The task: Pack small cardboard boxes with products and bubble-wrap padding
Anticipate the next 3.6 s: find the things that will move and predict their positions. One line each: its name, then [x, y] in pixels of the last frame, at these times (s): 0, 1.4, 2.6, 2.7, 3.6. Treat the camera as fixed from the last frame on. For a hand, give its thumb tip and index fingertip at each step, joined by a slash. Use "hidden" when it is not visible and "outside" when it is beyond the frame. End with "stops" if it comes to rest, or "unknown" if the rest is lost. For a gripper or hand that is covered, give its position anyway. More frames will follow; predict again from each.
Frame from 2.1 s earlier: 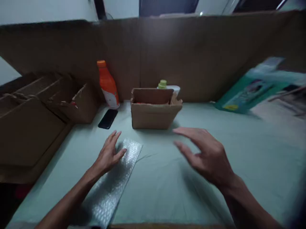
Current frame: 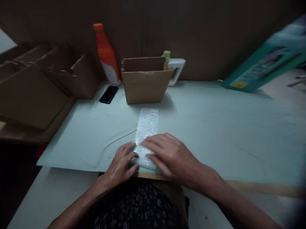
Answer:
bubble wrap strip: [147, 137] [144, 139] [142, 139] stops
right hand: [147, 159]/[138, 154] [148, 153]/[143, 146] [148, 155]/[143, 152] [149, 155]/[145, 148] [149, 147]/[145, 142]

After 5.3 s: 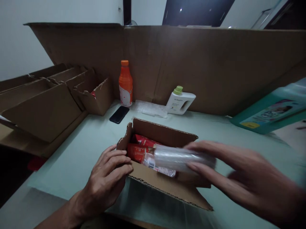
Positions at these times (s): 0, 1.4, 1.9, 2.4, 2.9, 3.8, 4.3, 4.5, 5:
open cardboard box with red packets: [160, 164] [181, 171] [82, 136] [74, 122] [75, 119] stops

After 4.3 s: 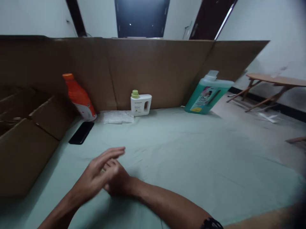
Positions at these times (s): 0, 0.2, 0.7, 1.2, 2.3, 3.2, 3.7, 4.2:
left hand: [114, 161]/[118, 152] [109, 149]/[113, 146] [113, 153]/[116, 147] [113, 154]/[116, 147] [113, 154]/[116, 147] [112, 152]/[113, 147] [120, 204]/[120, 183] [117, 228]/[117, 199]
right hand: [99, 183]/[96, 174] [99, 185]/[98, 174] [116, 125]/[113, 119] [117, 113]/[116, 114] [116, 121]/[113, 118] unknown

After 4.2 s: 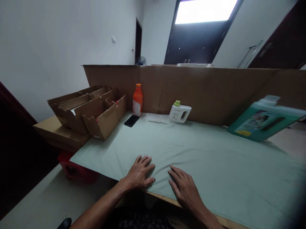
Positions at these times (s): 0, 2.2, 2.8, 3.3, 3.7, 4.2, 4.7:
open cardboard box with red packets: [100, 120] [100, 120] [115, 128] [112, 125] [104, 121] [100, 114] [100, 114]
bubble wrap strip: hidden [99, 120] [99, 120] [99, 120] [99, 120] [99, 120] [123, 110]
left hand: [154, 180]/[155, 165] [99, 133]/[89, 131] [90, 137]/[91, 134] [92, 137]/[95, 134] [103, 151]/[93, 142] [104, 143]/[100, 134] [103, 140]/[107, 139]
right hand: [171, 177]/[166, 170] [120, 118]/[115, 108] [118, 134]/[110, 131] [131, 139]/[129, 132] [121, 124]/[120, 119] [118, 120]/[117, 119] [101, 123]/[99, 125]

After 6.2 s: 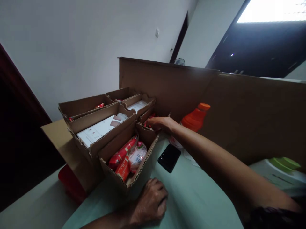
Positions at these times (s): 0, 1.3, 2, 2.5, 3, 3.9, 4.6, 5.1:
bubble wrap strip: hidden [213, 193] [213, 183] hidden hidden hidden hidden hidden
left hand: [164, 202]/[165, 202] [162, 199]/[167, 201] [162, 200]/[167, 203] [163, 200]/[167, 200] [166, 200]/[168, 197] [161, 198]/[166, 201] [165, 198]/[167, 195] [164, 199]/[166, 195]
right hand: [149, 130]/[147, 130] [198, 155]/[193, 151] [235, 187]/[232, 187] [189, 116]/[187, 117] unknown

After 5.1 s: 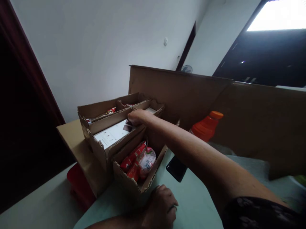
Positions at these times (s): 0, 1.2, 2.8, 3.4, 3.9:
left hand: [174, 211]/[177, 208] [172, 211]/[177, 217] unknown

